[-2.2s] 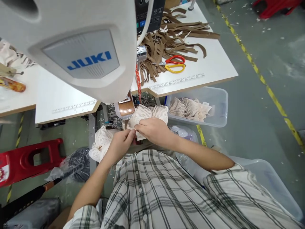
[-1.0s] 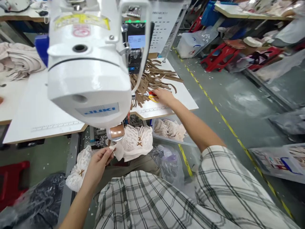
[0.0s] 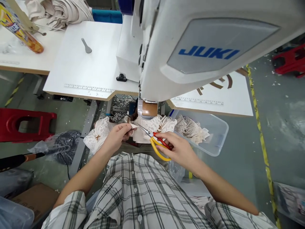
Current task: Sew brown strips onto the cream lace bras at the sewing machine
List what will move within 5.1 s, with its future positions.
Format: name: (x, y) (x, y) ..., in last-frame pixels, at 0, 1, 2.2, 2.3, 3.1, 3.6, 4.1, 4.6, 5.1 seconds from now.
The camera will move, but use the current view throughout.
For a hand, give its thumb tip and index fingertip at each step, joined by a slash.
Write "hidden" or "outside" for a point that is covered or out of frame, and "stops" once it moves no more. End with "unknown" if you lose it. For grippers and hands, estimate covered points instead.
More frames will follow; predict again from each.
red and yellow scissors: (157, 142) (166, 136) (208, 79) stops
cream lace bra: (150, 128) (145, 130) (150, 131) (148, 123) (147, 115) (146, 115) (154, 117) (156, 118) (158, 119)
right hand: (158, 146)/(155, 137) (166, 135)/(164, 128) (161, 115)/(159, 118) (158, 110)/(160, 112) (156, 89)/(156, 94) (156, 90)/(159, 94) (163, 92)/(160, 92) (169, 112)/(166, 110) (171, 115)/(166, 115)

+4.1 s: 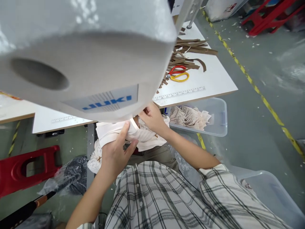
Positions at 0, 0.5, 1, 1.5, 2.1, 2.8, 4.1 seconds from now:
cream lace bra: (136, 132) (138, 134) (140, 134) (140, 133) (152, 139) (144, 143) (154, 136)
left hand: (135, 140)/(126, 123) (135, 140)/(126, 123) (134, 138)/(124, 122) (133, 138)/(119, 119) (145, 163)/(146, 150) (139, 161)/(140, 169) (124, 148)/(123, 139)
right hand: (136, 108)/(134, 107) (146, 125)/(145, 122) (149, 128)/(147, 127) (147, 129)/(146, 126) (153, 142)/(151, 143) (148, 153)/(150, 158) (193, 127)/(198, 125)

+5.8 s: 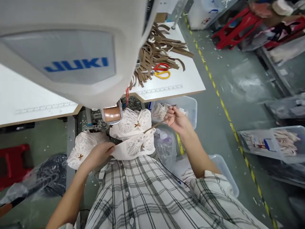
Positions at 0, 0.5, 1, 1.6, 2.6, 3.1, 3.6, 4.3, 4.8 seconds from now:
cream lace bra: (135, 146) (134, 134) (130, 140) (130, 141) (140, 130) (129, 132) (130, 143) (132, 143) (129, 133)
left hand: (115, 147)/(115, 152) (100, 131)/(96, 126) (122, 141)/(124, 141) (115, 143)/(121, 138) (117, 142)/(116, 144) (115, 139)/(118, 141) (119, 144)/(122, 142) (120, 133)/(118, 140) (102, 128)/(113, 121)
right hand: (172, 105)/(171, 109) (178, 97)/(175, 101) (126, 139)/(124, 141) (127, 138)/(127, 140) (120, 147)/(118, 150) (121, 143)/(118, 145) (125, 134)/(128, 140) (124, 134)/(130, 138) (118, 117)/(126, 118)

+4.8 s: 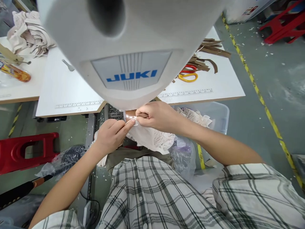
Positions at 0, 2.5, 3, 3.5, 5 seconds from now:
cream lace bra: (149, 135) (145, 126) (151, 151) (137, 150) (141, 151)
left hand: (123, 126)/(134, 121) (128, 124)/(127, 116) (129, 137)/(131, 142) (124, 131)/(119, 134) (131, 132)/(131, 135)
right hand: (139, 118)/(147, 120) (139, 110)/(135, 100) (138, 150)/(140, 152) (123, 127)/(124, 126) (132, 133)/(128, 132)

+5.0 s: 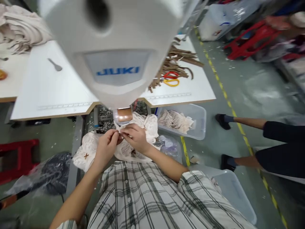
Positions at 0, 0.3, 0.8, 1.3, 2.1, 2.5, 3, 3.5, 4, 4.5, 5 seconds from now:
red and yellow scissors: (170, 79) (170, 79) (168, 86) (191, 65) (149, 140) (135, 141) (140, 145) (132, 142) (144, 143) (170, 82) (172, 79)
cream lace bra: (131, 149) (141, 146) (139, 147) (139, 148) (135, 146) (133, 149) (130, 147) (128, 149) (133, 147) (137, 146) (139, 147)
left hand: (121, 131)/(121, 135) (123, 129)/(121, 137) (121, 131)/(121, 136) (119, 130)/(121, 135) (118, 130)/(119, 137) (119, 135)/(121, 138) (115, 129)/(116, 137) (117, 129)/(118, 136) (110, 129)/(112, 132) (105, 130)/(107, 129) (135, 132)/(131, 141)
right hand: (122, 133)/(119, 132) (147, 107)/(141, 104) (169, 87)/(169, 80) (193, 59)/(192, 56) (151, 144)/(148, 134) (137, 145)/(133, 137) (140, 151)/(136, 139) (132, 147)/(128, 136) (143, 144)/(139, 135) (162, 96)/(163, 91) (141, 130)/(131, 130)

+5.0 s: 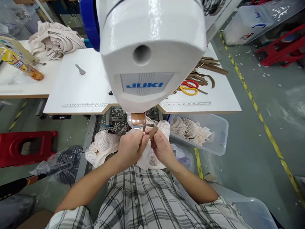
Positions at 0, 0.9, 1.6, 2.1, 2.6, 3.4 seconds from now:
cream lace bra: (150, 151) (151, 126) (150, 126) (151, 127) stops
left hand: (147, 136)/(142, 145) (134, 123)/(136, 118) (135, 121)/(135, 118) (134, 122)/(134, 117) (133, 122)/(134, 117) (131, 124)/(133, 119)
right hand: (154, 135)/(143, 134) (142, 105)/(142, 104) (142, 102)/(145, 104) (143, 102)/(142, 104) (146, 105)/(145, 101) (149, 108)/(148, 105)

